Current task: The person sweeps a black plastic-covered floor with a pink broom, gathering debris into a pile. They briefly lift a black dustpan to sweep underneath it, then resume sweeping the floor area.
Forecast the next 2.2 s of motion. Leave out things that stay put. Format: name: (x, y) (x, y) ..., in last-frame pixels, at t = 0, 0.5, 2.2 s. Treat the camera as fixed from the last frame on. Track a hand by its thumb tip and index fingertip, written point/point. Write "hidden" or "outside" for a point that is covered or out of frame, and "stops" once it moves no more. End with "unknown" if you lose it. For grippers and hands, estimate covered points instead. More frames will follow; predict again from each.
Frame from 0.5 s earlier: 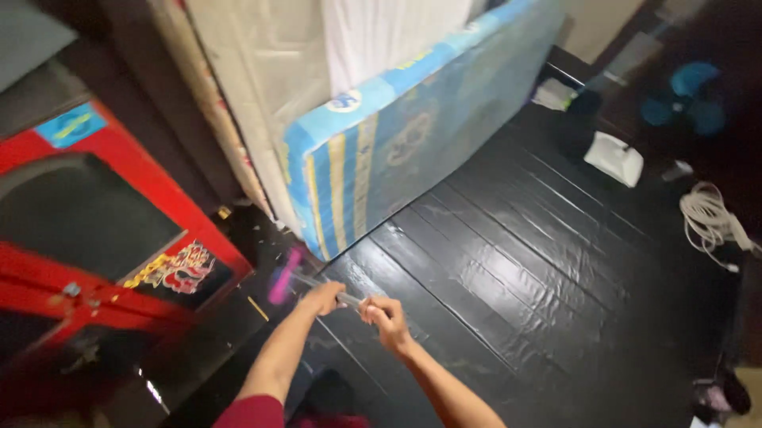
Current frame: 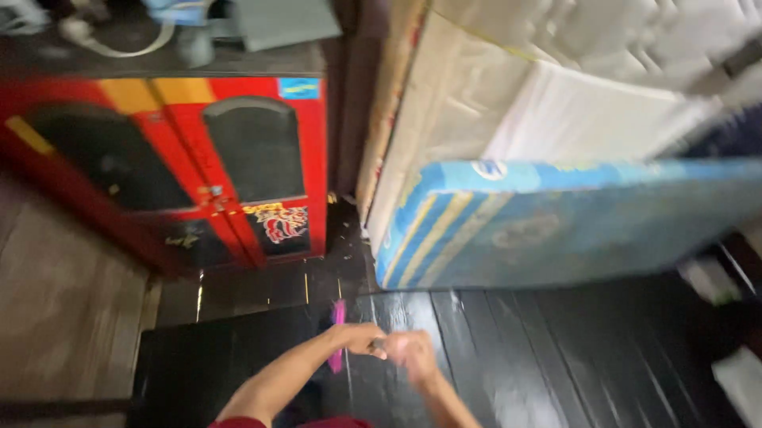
pink broom with grey handle: (345, 338) (269, 379) (217, 270)
left hand: (384, 357)/(387, 351) (341, 349)/(335, 338) (267, 280)/(269, 273)
right hand: (393, 347)/(399, 362) (376, 324)/(389, 353) (212, 244)/(228, 269)

